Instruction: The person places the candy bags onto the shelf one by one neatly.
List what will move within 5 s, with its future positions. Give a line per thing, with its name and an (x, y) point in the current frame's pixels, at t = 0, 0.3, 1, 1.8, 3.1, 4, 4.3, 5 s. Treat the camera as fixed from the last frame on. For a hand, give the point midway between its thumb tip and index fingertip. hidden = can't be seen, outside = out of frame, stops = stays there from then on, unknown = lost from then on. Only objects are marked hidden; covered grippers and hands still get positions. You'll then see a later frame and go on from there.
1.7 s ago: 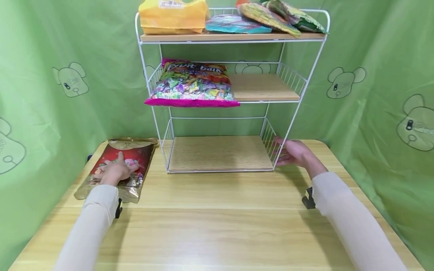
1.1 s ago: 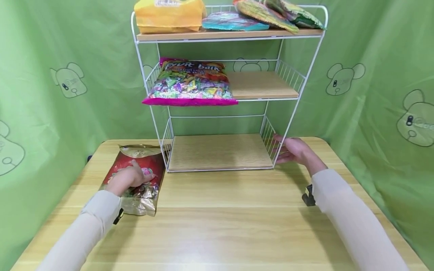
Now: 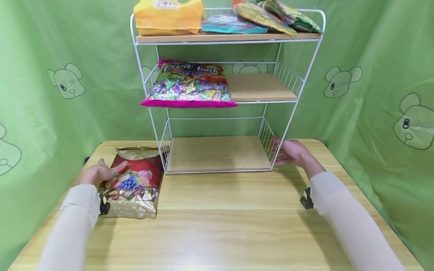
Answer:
red and gold candy bag: (133, 181) (135, 181) (135, 180) (137, 176) (131, 170) (124, 185) (121, 188) (125, 192)
left hand: (126, 160) (135, 168) (131, 161) (134, 154) (143, 141) (147, 151) (147, 153) (156, 159)

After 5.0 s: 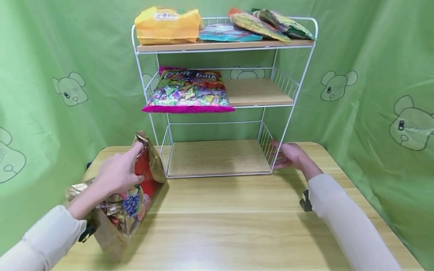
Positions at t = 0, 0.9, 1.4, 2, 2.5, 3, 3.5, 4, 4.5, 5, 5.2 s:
red and gold candy bag: (127, 196) (182, 173) (199, 163) (203, 167) (202, 170) (202, 170) (201, 170) (201, 171) (199, 163) (195, 157) (195, 156)
left hand: (156, 164) (194, 140) (202, 139) (202, 145) (203, 152) (208, 152) (229, 173) (229, 175) (225, 165) (219, 156) (219, 155)

